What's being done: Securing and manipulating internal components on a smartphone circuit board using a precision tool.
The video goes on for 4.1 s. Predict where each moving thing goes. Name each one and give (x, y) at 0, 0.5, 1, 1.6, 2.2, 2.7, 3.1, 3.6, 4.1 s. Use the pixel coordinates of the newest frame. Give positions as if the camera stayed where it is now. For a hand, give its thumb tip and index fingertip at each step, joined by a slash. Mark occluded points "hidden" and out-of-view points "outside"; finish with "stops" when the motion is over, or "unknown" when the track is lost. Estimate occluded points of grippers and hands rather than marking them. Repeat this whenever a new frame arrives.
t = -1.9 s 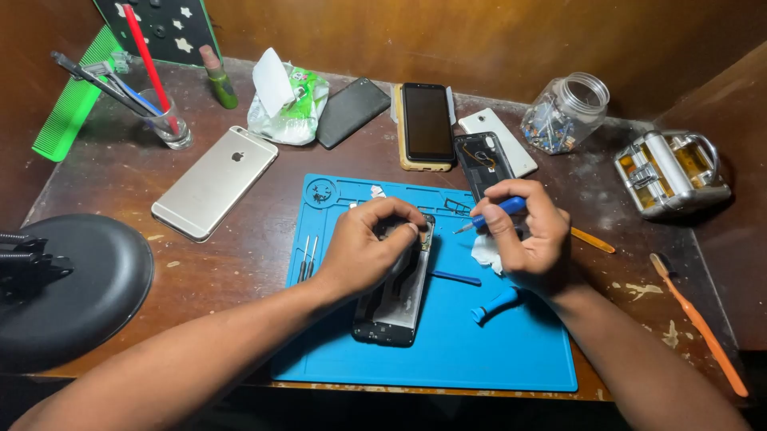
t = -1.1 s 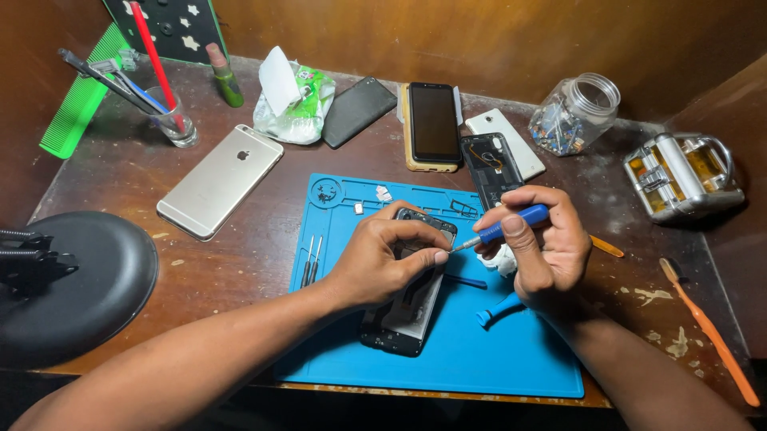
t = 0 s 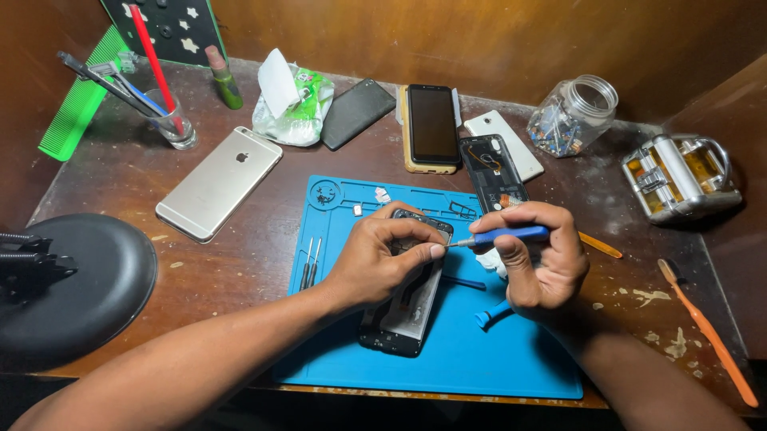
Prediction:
blue precision screwdriver: (501, 237) (502, 238) (509, 227) (502, 227) (486, 247) (490, 237) (489, 225) (501, 227) (493, 230)
left hand: (444, 249)/(445, 239) (446, 249)/(449, 235) (420, 233)/(427, 188) (424, 234)/(431, 196) (423, 238)/(431, 200) (423, 239)/(432, 201) (441, 246)/(449, 237) (439, 241)/(440, 242) (443, 245)/(437, 253)
right hand: (501, 235)/(508, 214) (500, 241)/(508, 208) (508, 228)/(523, 195) (493, 227)/(509, 195) (472, 256)/(475, 222) (482, 245)/(491, 208) (498, 222)/(500, 193) (517, 224)/(522, 195) (503, 229)/(505, 199)

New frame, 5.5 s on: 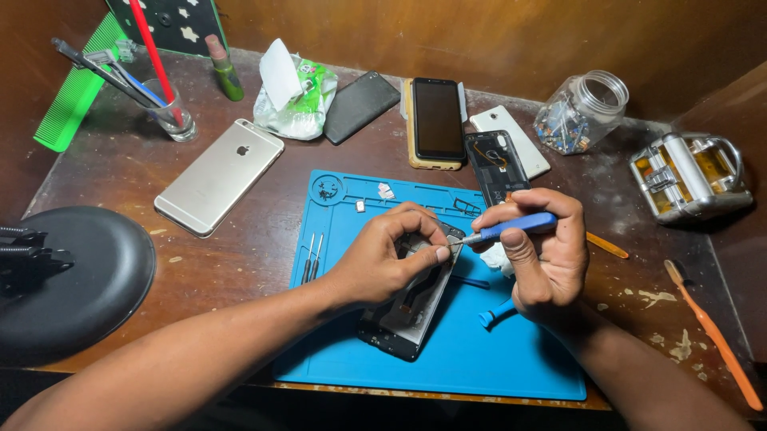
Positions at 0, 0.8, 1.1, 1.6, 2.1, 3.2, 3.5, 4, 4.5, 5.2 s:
blue precision screwdriver: (503, 230) (496, 246) (493, 246) (501, 241) (507, 230) (497, 230) (494, 232) (483, 234) stops
left hand: (446, 255)/(443, 248) (445, 260)/(442, 254) (446, 265)/(445, 260) (449, 266)/(448, 256) (429, 247)/(437, 202) (430, 251)/(437, 209) stops
right hand: (515, 230)/(521, 198) (484, 253)/(500, 204) (477, 260)/(506, 212) (481, 251)/(512, 207) (491, 236)/(519, 198) (478, 241)/(504, 203) (477, 244)/(500, 208) (480, 246)/(486, 208) (482, 253)/(485, 223) (484, 258)/(493, 217)

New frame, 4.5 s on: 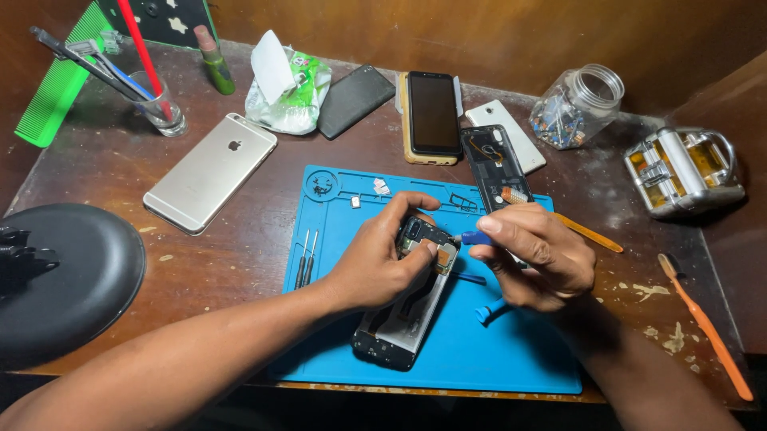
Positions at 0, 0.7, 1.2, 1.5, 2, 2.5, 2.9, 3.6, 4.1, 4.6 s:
right hand: (479, 250)/(483, 219) (482, 254)/(491, 213) (486, 248)/(493, 215) (490, 248)/(498, 217) (487, 245)/(488, 212) (492, 242)/(493, 208) (483, 245)/(488, 215) (489, 237)/(493, 208) (481, 247)/(487, 208) (479, 243)/(487, 207)

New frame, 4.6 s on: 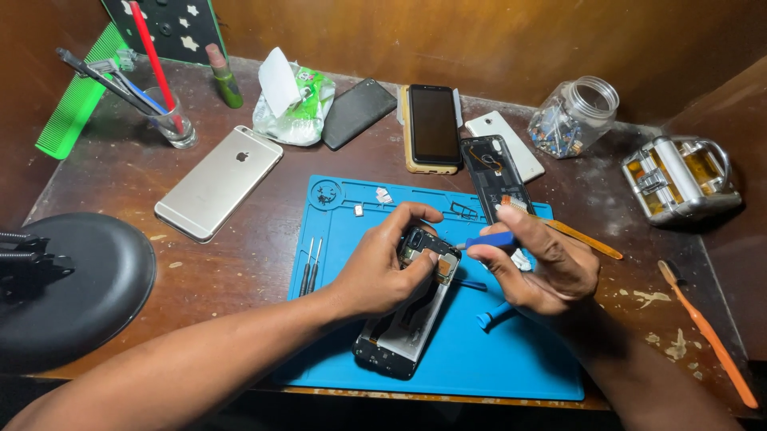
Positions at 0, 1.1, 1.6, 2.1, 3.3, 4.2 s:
blue precision screwdriver: (485, 241) (480, 249) (503, 236) (449, 267) (496, 225) (501, 225)
opened smartphone with exposed circuit board: (407, 302) (408, 303) (401, 284) (359, 225) (412, 306) (412, 303)
left hand: (430, 260)/(439, 221) (430, 251)/(439, 212) (431, 244)/(426, 201) (381, 180)/(387, 161) (446, 258)/(453, 254) (445, 239)/(450, 244)
right hand: (478, 249)/(485, 214) (479, 258)/(476, 224) (498, 238)/(513, 194) (444, 268)/(441, 233) (508, 215)/(508, 185) (517, 224)/(525, 192)

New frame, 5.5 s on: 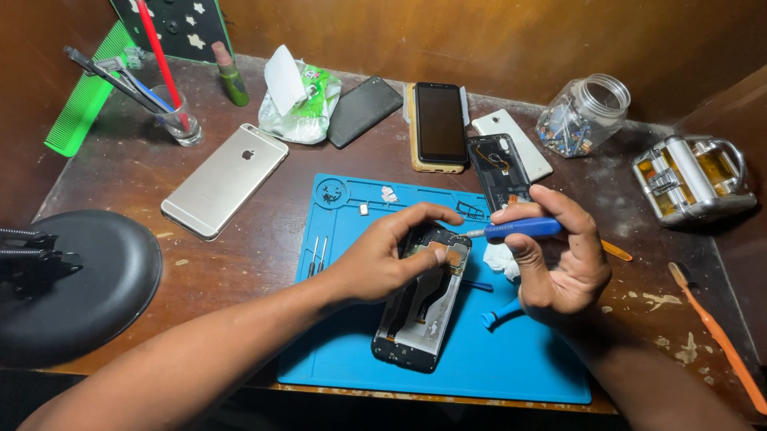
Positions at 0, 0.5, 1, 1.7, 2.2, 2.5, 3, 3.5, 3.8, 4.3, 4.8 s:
blue precision screwdriver: (513, 229) (506, 234) (492, 237) (484, 240) (478, 245) (482, 244) (484, 236) (471, 232) (469, 234) (472, 233) (478, 231)
opened smartphone with exposed circuit board: (422, 298) (428, 306) (430, 309) stops
left hand: (447, 249)/(460, 216) (435, 251)/(458, 196) (437, 254)/(459, 198) (435, 252)/(458, 201) (437, 253)/(461, 200) (438, 254)/(461, 206) (440, 254)/(447, 235) stops
right hand: (521, 235)/(541, 190) (504, 243)/(525, 198) (489, 251)/(506, 211) (485, 255)/(499, 217) (478, 259)/(487, 227) (479, 257)/(488, 220) (481, 247)/(497, 202) (467, 240)/(481, 204) (475, 243)/(473, 211) (463, 248)/(482, 208) (463, 242)/(490, 203)

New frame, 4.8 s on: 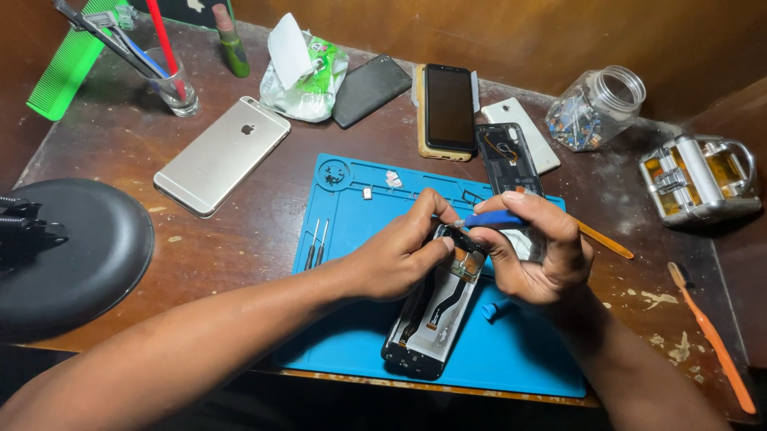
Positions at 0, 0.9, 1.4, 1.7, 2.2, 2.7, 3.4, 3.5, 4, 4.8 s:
blue precision screwdriver: (489, 220) (492, 221) (478, 231) (479, 230) (484, 227) (484, 233) (481, 225) (485, 221) (479, 225) (477, 230)
left hand: (449, 239)/(453, 221) (446, 237)/(454, 220) (449, 238)/(456, 220) (448, 239)/(455, 222) (446, 240)/(463, 202) (442, 235)/(473, 181) (445, 239)/(477, 183) (442, 241)/(471, 189) (442, 235)/(471, 182) (443, 234)/(474, 180)
right hand: (472, 232)/(504, 192) (483, 233)/(512, 192) (481, 242)/(489, 213) (482, 239)/(490, 209) (486, 244)/(501, 201) (484, 242)/(499, 201) (485, 236)/(496, 202) (490, 236)/(507, 196) (484, 238)/(495, 208) (477, 244)/(478, 202)

